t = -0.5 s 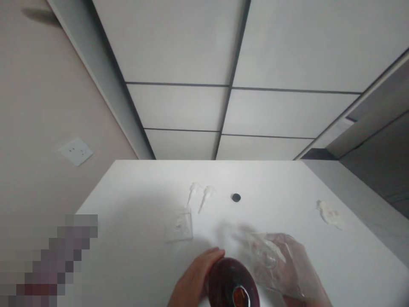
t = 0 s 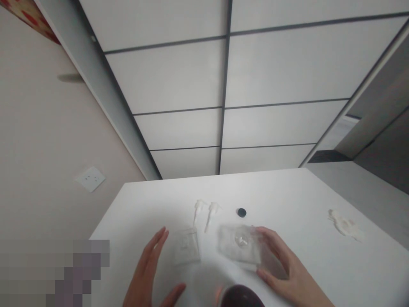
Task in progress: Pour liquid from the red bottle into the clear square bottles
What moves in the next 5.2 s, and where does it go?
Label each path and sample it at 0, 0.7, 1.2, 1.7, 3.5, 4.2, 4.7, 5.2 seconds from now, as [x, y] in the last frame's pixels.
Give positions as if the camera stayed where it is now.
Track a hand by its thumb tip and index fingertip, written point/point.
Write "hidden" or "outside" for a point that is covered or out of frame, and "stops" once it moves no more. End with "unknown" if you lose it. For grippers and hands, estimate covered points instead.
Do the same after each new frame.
dark red bottle: [240, 298] [240, 298] hidden hidden hidden hidden [257, 241] [255, 242]
clear square bottle: [240, 245] [218, 248] stops
right hand: [256, 264]/[255, 231] [225, 274]/[219, 229] [284, 221]/[275, 213] [328, 247]/[329, 223] unknown

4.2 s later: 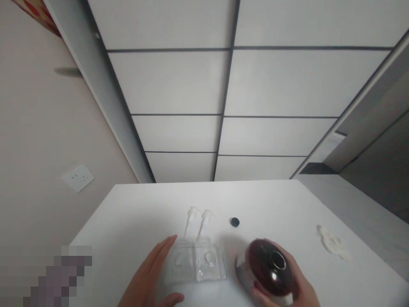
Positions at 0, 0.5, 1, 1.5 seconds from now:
left hand: [177, 290]/[171, 242] [171, 274]/[171, 240] [163, 281]/[163, 237] [161, 276]/[161, 237]

